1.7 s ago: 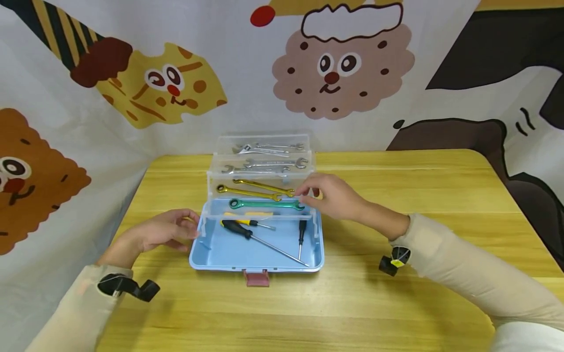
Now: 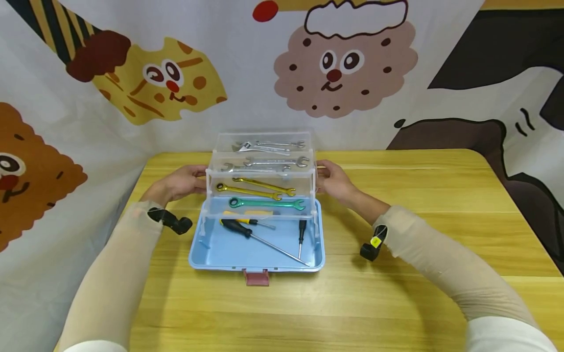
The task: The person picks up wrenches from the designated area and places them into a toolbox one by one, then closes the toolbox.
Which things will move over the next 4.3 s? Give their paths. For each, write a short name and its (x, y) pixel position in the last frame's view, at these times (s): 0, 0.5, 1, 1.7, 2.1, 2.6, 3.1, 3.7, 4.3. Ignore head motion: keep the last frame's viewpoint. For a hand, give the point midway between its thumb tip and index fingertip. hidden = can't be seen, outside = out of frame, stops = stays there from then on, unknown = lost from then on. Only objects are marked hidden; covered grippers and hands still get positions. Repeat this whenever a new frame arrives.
blue toolbox with clear lid: (259, 207) (258, 201) (255, 214) (255, 230) stops
left hand: (214, 175) (203, 156) (192, 160) (196, 223) (197, 227) (210, 216) stops
right hand: (313, 171) (322, 157) (316, 156) (311, 240) (311, 247) (294, 301) (273, 296) (256, 296) (256, 282)

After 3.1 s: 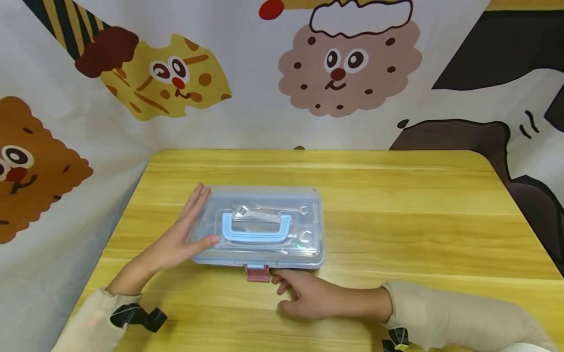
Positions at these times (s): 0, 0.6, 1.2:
right hand: (274, 292) (257, 291) (258, 278)

